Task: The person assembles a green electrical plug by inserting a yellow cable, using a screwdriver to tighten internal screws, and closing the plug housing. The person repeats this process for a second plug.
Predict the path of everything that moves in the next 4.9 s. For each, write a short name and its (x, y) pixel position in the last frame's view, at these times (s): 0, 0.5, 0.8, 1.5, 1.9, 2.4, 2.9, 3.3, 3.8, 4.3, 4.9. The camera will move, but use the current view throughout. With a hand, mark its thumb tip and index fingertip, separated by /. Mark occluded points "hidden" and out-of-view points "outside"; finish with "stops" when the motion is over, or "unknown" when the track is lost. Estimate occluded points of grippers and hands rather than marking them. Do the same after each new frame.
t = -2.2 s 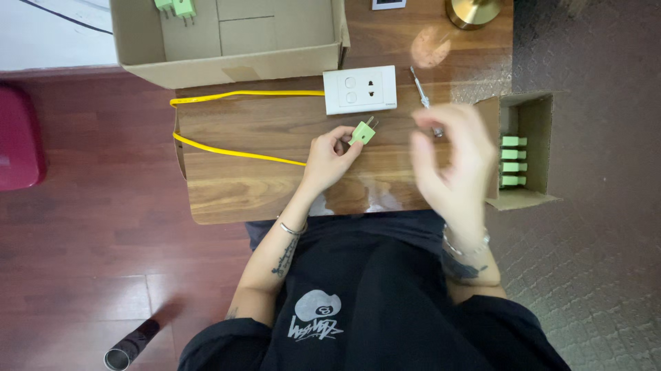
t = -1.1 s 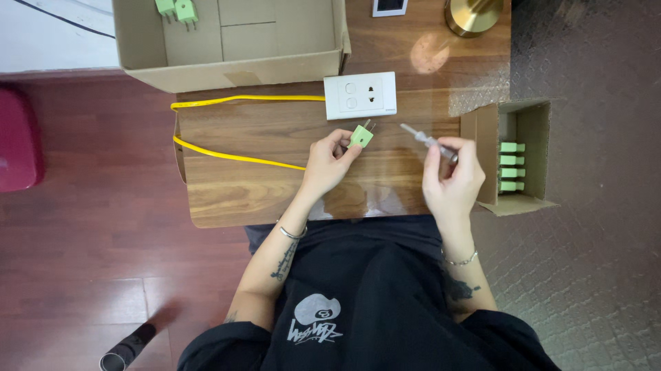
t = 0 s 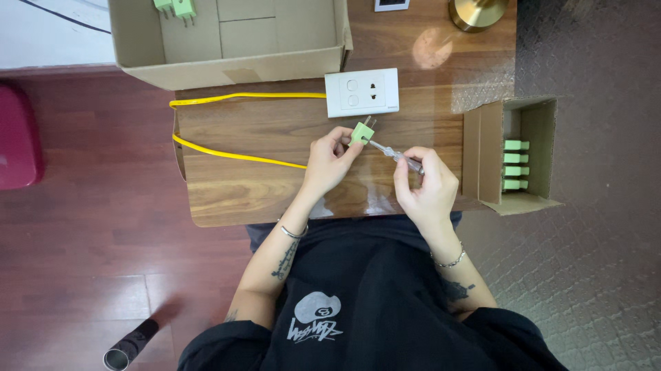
right hand: (402, 159)/(404, 158) (401, 158)/(405, 148) (393, 161)/(398, 153) (401, 159)/(408, 152) (397, 154)/(403, 142) (396, 158)/(401, 153) (395, 158)/(398, 140) (402, 155)/(402, 140) (393, 159)/(391, 142) (393, 155)/(400, 137) (392, 154)/(399, 137)

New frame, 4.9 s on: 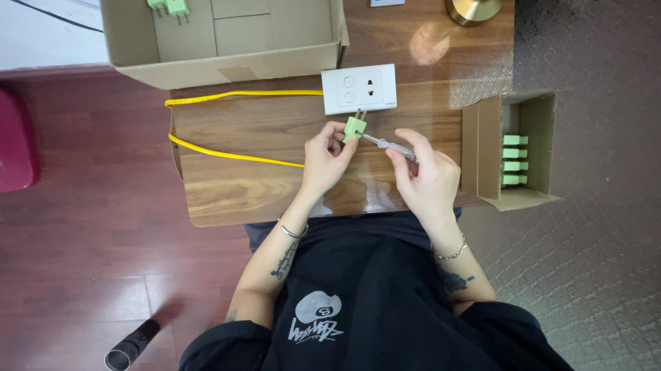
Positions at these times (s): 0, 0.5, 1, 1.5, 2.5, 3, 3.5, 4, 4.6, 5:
right hand: (390, 151)/(396, 133) (391, 150)/(394, 134) (392, 154)/(396, 137) (386, 151)/(391, 151) (396, 156)/(398, 153) (392, 151)/(403, 152) (394, 156)/(400, 150) stops

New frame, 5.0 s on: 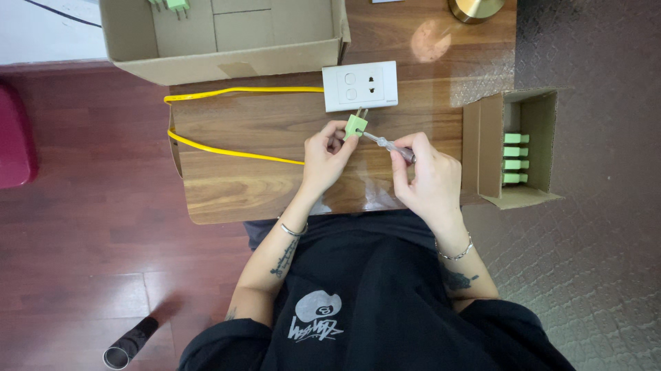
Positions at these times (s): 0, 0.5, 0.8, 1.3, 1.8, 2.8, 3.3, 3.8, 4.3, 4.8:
green two-pin plug: (355, 126) (355, 125) (356, 125) (355, 125) (355, 125) (356, 125) (356, 126) (363, 128) (377, 107) (383, 80)
yellow cable: (218, 150) (219, 150) (219, 150) (219, 151) (219, 151) (219, 153) (218, 151) (219, 152) (235, 133) (235, 105)
clear-handled tester screwdriver: (387, 144) (388, 143) (389, 144) (386, 143) (385, 145) (425, 100) stops
left hand: (353, 138)/(353, 129) (352, 137)/(352, 128) (352, 138)/(353, 128) (352, 138)/(352, 127) (351, 138)/(352, 127) (352, 137)/(352, 126) (354, 137)/(352, 127) (360, 143)/(358, 136) (365, 146)/(373, 138) (355, 108)/(341, 87)
right hand: (394, 154)/(398, 149) (392, 145)/(406, 151) (395, 144)/(405, 150) (392, 150)/(399, 148) (389, 145)/(402, 152) (425, 111)/(435, 115) (423, 118)/(433, 115) (377, 140)/(365, 138) (380, 108)/(374, 102) (376, 85)/(386, 71)

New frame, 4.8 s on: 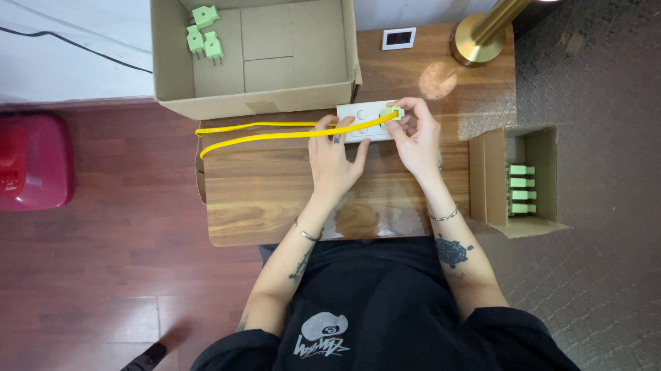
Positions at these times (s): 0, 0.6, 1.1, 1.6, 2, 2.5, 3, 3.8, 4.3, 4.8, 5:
left hand: (365, 139)/(353, 120) (368, 136)/(351, 111) (367, 136)/(360, 112) (366, 134)/(361, 112) (367, 135)/(362, 111) (367, 135)/(361, 112) (366, 136)/(354, 110) (361, 123)/(347, 105) stops

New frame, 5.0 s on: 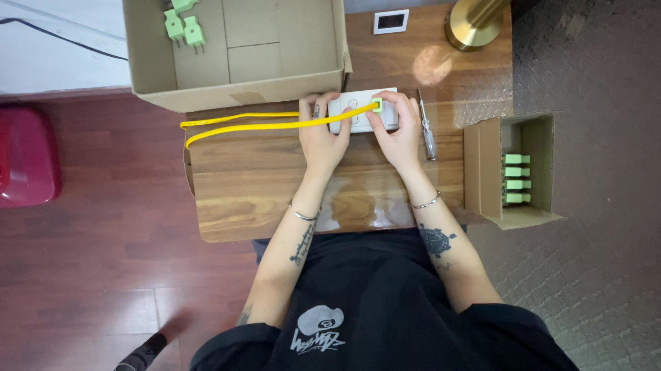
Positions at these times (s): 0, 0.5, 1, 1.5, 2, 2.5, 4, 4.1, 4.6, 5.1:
left hand: (349, 111)/(338, 96) (368, 133)/(345, 99) (367, 133)/(344, 99) (366, 133)/(349, 99) stops

